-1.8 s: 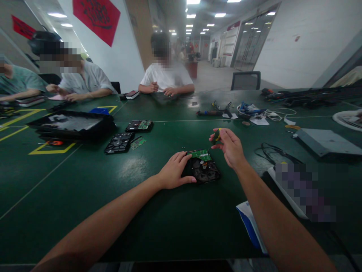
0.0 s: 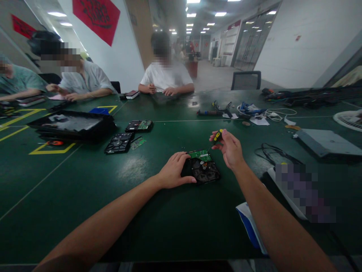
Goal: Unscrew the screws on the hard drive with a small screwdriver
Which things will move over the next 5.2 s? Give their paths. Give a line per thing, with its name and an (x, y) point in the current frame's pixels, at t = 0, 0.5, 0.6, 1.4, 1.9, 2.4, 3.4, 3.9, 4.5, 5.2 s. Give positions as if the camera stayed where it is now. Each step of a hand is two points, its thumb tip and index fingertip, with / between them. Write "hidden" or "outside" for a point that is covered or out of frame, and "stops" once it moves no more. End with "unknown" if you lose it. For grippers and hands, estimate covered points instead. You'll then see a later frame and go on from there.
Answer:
right hand: (223, 130)/(214, 133) (223, 131)/(214, 133) (223, 130)/(214, 133) (223, 131)/(214, 133) (222, 130)/(214, 133) (224, 129)/(216, 131) (216, 134)/(213, 135) stops

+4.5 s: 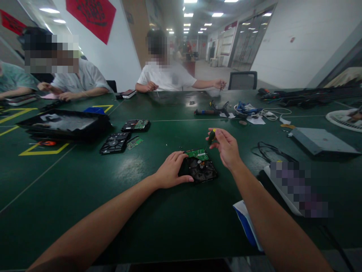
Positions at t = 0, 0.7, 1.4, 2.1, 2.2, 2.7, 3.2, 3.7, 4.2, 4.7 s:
left hand: (193, 181)/(190, 156) (193, 180)/(190, 156) (193, 181)/(189, 156) (193, 180)/(190, 156) (193, 180)/(190, 156) (193, 181)/(190, 156) (191, 170)/(189, 156) stops

